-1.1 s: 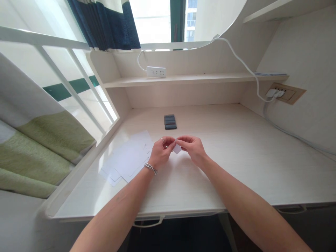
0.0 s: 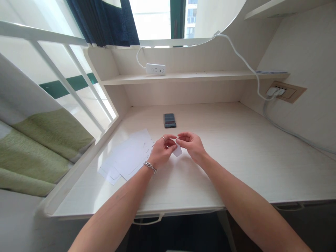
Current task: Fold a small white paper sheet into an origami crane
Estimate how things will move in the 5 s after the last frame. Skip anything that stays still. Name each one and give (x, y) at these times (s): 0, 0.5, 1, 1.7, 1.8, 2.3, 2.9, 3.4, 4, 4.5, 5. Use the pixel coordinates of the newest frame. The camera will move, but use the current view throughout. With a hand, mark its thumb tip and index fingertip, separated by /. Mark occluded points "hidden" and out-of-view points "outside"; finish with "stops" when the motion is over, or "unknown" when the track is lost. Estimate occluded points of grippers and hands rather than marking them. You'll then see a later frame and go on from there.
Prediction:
small folded white paper: (177, 149) (174, 146) (174, 150) (173, 146) (174, 149) (172, 150) (175, 145) (178, 144) (175, 139) stops
left hand: (178, 145)/(176, 139) (175, 143)/(172, 137) (175, 141)/(173, 144) (178, 145)/(173, 148) (175, 140)/(172, 145) (177, 142)/(172, 146) (178, 142)/(175, 140) (179, 146)/(175, 142) (178, 144)/(173, 137) stops
right hand: (176, 140)/(179, 136) (174, 144)/(175, 145) (171, 149)/(175, 151) (172, 151)/(177, 154) (172, 153)/(178, 155) (172, 150)/(176, 155) (174, 142)/(178, 145) (179, 136)/(178, 139) (177, 140)/(178, 136) stops

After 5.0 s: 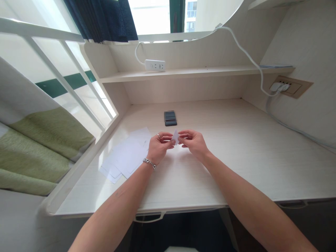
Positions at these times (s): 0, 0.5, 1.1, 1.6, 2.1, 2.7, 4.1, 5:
left hand: (177, 141)/(173, 137) (177, 143)/(174, 140) (175, 137)/(174, 137) (172, 133)/(168, 135) (178, 139)/(172, 137) (178, 140)/(172, 134) (173, 137)/(172, 134) (172, 135)/(172, 135)
right hand: (178, 139)/(178, 134) (175, 142)/(176, 140) (175, 140)/(173, 142) (174, 143)/(177, 140) (176, 139)/(177, 141) (177, 136)/(179, 142) (178, 137)/(178, 139) (178, 137)/(178, 139)

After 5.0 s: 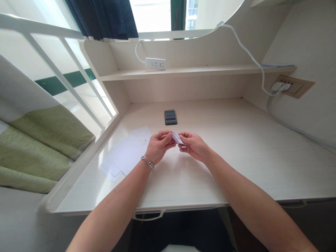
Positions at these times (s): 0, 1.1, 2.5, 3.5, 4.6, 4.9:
left hand: (172, 134)/(172, 134) (179, 140)/(172, 138) (176, 136)/(174, 141) (177, 139)/(174, 142) (178, 139)/(174, 140) (177, 139)/(175, 135)

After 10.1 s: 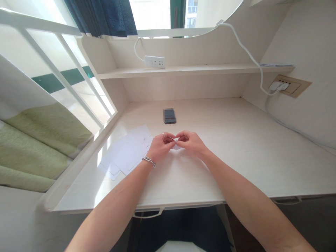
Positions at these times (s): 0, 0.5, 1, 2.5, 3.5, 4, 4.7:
small folded white paper: (176, 143) (177, 144) (177, 141) (177, 137) (176, 141) stops
left hand: (176, 143)/(176, 139) (175, 143)/(172, 140) (174, 142)/(175, 136) (174, 135)/(176, 135) (176, 140)/(175, 139) stops
right hand: (178, 143)/(176, 138) (181, 143)/(177, 138) (180, 139)/(180, 132) (178, 132)/(173, 137) (176, 140)/(175, 140) stops

